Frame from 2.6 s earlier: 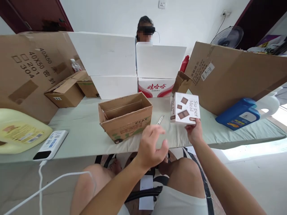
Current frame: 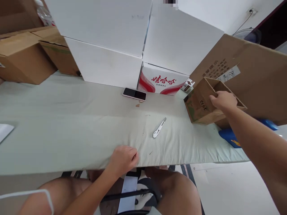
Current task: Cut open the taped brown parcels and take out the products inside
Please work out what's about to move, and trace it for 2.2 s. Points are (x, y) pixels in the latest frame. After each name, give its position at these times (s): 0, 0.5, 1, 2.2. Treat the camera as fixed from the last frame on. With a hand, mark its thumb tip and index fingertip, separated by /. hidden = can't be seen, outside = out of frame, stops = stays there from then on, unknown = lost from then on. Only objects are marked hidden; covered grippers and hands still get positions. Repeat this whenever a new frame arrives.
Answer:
open brown carton with green print: (209, 103) (197, 86) hidden hidden
narrow brown parcel with white label: (25, 59) (25, 59) (25, 59) (34, 64)
right hand: (211, 99)/(213, 101) (194, 77)/(200, 77) unknown

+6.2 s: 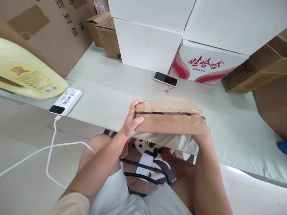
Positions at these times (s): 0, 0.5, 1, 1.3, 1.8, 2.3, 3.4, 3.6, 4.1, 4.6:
narrow brown parcel with white label: (170, 118) (165, 121) (165, 123) (162, 128) (160, 129) (155, 124) (146, 78) stops
white Super Meal box: hidden (164, 115) (164, 123) (190, 143) (174, 138) (166, 123) (119, 126) (130, 132) (197, 187) (187, 214)
left hand: (143, 120)/(142, 102) (127, 102)/(135, 109) (126, 110)/(134, 114) (133, 110)/(136, 110) (154, 140)/(163, 122) (149, 130)/(160, 112) (106, 147)/(106, 132) (120, 146)/(114, 132) (155, 129)/(151, 122) (151, 129)/(147, 122)
right hand: (187, 122)/(188, 117) (188, 125)/(183, 124) (209, 135)/(191, 131) (204, 145)/(191, 137) (200, 154)/(193, 141) (189, 160)/(189, 134) (162, 123)/(158, 109) (169, 129)/(156, 115) (172, 141)/(178, 122) (171, 143)/(176, 123)

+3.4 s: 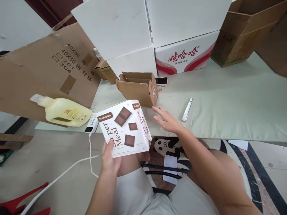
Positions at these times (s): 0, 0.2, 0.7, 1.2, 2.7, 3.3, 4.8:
narrow brown parcel with white label: (138, 88) (138, 88) (138, 88) (138, 88) (138, 88) (138, 88) (240, 54)
white Super Meal box: (124, 128) (131, 130) (160, 119) (157, 121) hidden (213, 51) (213, 51)
left hand: (112, 139)/(114, 132) (122, 137)/(120, 132) (150, 122)/(149, 119) (146, 123)/(146, 120) (153, 124)/(153, 118) stops
right hand: (153, 116)/(151, 107) (155, 118)/(149, 112) (165, 128)/(171, 112) (163, 129)/(169, 113) unknown

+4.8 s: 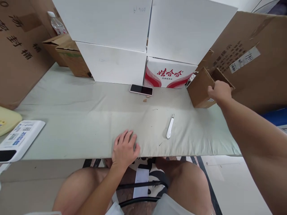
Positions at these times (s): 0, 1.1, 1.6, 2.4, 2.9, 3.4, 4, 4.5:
taped brown parcel with red and green print: (76, 59) (76, 59) (81, 66) (36, 99) (129, 123) (135, 125) (151, 130) (150, 130)
white utility knife: (170, 127) (170, 127) (170, 127) (170, 127) (170, 127) (172, 130) (204, 153) (182, 147)
left hand: (135, 143)/(136, 136) (128, 147)/(129, 152) unknown
right hand: (209, 87)/(212, 83) (83, 96)/(80, 85) (56, 59)/(67, 51) (52, 116)/(51, 94) (159, 132)/(160, 117) (174, 120)/(170, 115) (177, 139)/(165, 135) (157, 137)/(150, 136)

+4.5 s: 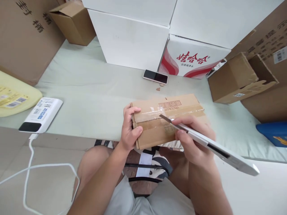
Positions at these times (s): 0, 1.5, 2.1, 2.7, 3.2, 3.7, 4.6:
taped brown parcel with red and green print: (167, 121) (173, 122) (167, 123) (166, 123) (167, 124) (183, 134) (222, 145)
white utility knife: (211, 145) (209, 149) (213, 150) (215, 154) hidden hidden hidden
pale blue product box: hidden hidden hidden hidden hidden (169, 118) (173, 133)
left hand: (143, 128)/(139, 111) (143, 128)/(139, 111) (143, 129)/(140, 112) (141, 128)/(139, 110) (135, 121)/(134, 102) (136, 120)/(126, 120) (115, 129)/(125, 125)
right hand: (178, 130)/(171, 128) (175, 128)/(174, 131) (179, 130)/(183, 136) (186, 132)/(191, 137) (194, 116)/(196, 115) (210, 118)/(202, 120) (230, 148)/(208, 135)

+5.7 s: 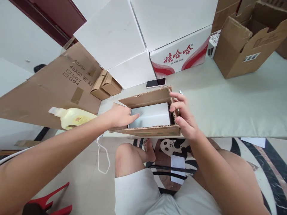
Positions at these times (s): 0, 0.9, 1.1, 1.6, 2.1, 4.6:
taped brown parcel with red and green print: (143, 113) (152, 108) (146, 109) (147, 108) (142, 107) (98, 119)
pale blue product box: (150, 116) (153, 108) (150, 110) (149, 111) (153, 107) outside
left hand: (141, 115)/(129, 123) (144, 108)/(142, 108) (134, 96)/(133, 97) (143, 100)/(144, 111) (157, 109)/(149, 97) outside/(126, 182)
right hand: (174, 118)/(168, 114) (174, 114)/(168, 113) (171, 116)/(166, 114) (172, 115)/(166, 113) (166, 116)/(159, 113) (179, 193)/(168, 193)

